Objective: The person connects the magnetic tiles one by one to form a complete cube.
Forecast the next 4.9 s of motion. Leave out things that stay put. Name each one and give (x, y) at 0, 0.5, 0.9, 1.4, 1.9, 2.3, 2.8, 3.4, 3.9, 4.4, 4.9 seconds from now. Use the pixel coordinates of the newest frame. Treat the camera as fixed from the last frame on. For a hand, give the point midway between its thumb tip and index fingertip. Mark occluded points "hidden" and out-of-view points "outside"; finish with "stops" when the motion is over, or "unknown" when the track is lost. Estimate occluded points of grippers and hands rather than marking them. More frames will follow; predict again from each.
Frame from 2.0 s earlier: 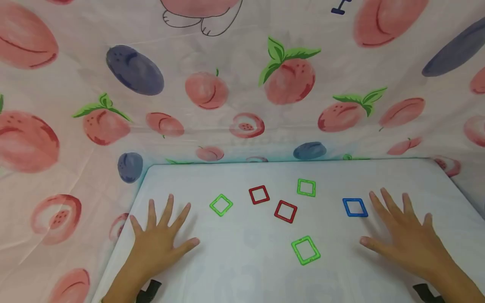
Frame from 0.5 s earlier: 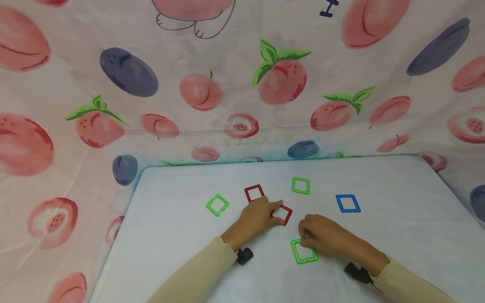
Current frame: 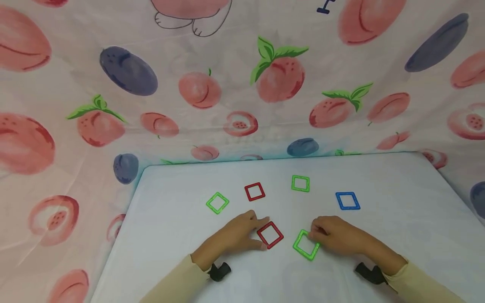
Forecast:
green square magnetic tile: (307, 244) (297, 226) (287, 224) (281, 225) (279, 224) (277, 224) (271, 225) stops
blue square magnetic tile: (348, 200) (348, 200) (348, 200) (348, 200) (348, 200) (348, 200) (348, 200) (348, 200) (345, 201) (336, 204) (311, 216)
right hand: (312, 236) (303, 221) (290, 223) (280, 227) (281, 229) (280, 229) (278, 226) (294, 206) (336, 201) (334, 207) (312, 216)

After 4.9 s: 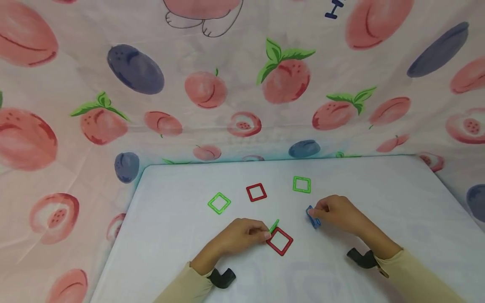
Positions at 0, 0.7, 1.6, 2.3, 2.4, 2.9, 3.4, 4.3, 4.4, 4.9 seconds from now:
green square magnetic tile: (273, 228) (274, 228) (268, 236) (267, 243) (267, 243) (267, 244) (267, 244) (269, 246) (270, 247) (276, 249)
blue square magnetic tile: (314, 216) (287, 228) (280, 227) (276, 229) (276, 229) (276, 229) (275, 229) (276, 229) (276, 229) (271, 230)
green square magnetic tile: (302, 184) (302, 184) (302, 184) (302, 184) (301, 184) (301, 193) (298, 219) (290, 237) (290, 235) (283, 227)
left hand: (270, 237) (271, 236) (271, 224) (271, 228) stops
right hand: (315, 216) (287, 226) (284, 228) (293, 195) (298, 191) (301, 201) (298, 224) (288, 232) (288, 231) (287, 228)

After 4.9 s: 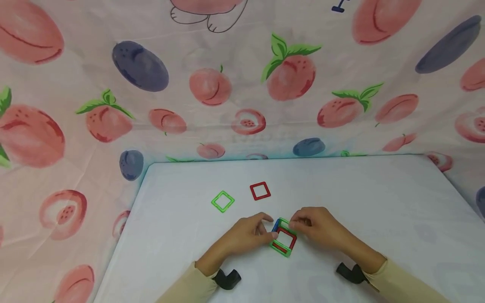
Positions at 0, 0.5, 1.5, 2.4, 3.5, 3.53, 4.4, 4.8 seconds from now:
red square magnetic tile: (260, 191) (260, 191) (294, 200) (301, 232) stops
green square magnetic tile: (223, 201) (223, 201) (223, 201) (223, 201) (223, 201) (223, 201) (222, 201) (253, 198)
right hand: (291, 227) (286, 216) (295, 210) (298, 233) (296, 225) (295, 225) (238, 203) (262, 204)

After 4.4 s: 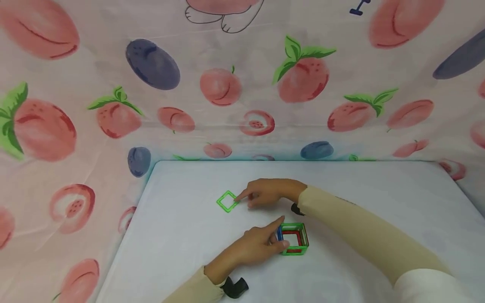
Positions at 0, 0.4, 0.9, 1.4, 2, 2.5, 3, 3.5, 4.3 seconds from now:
green square magnetic tile: (228, 201) (259, 200) (305, 210) (295, 235) stops
left hand: (287, 230) (288, 229) (289, 229) (286, 232) (285, 239) (286, 243) (284, 238) (288, 232) (288, 233)
right hand: (244, 204) (268, 206) (310, 223) (302, 245) (302, 236) (304, 234) (302, 227) (296, 229) (296, 225)

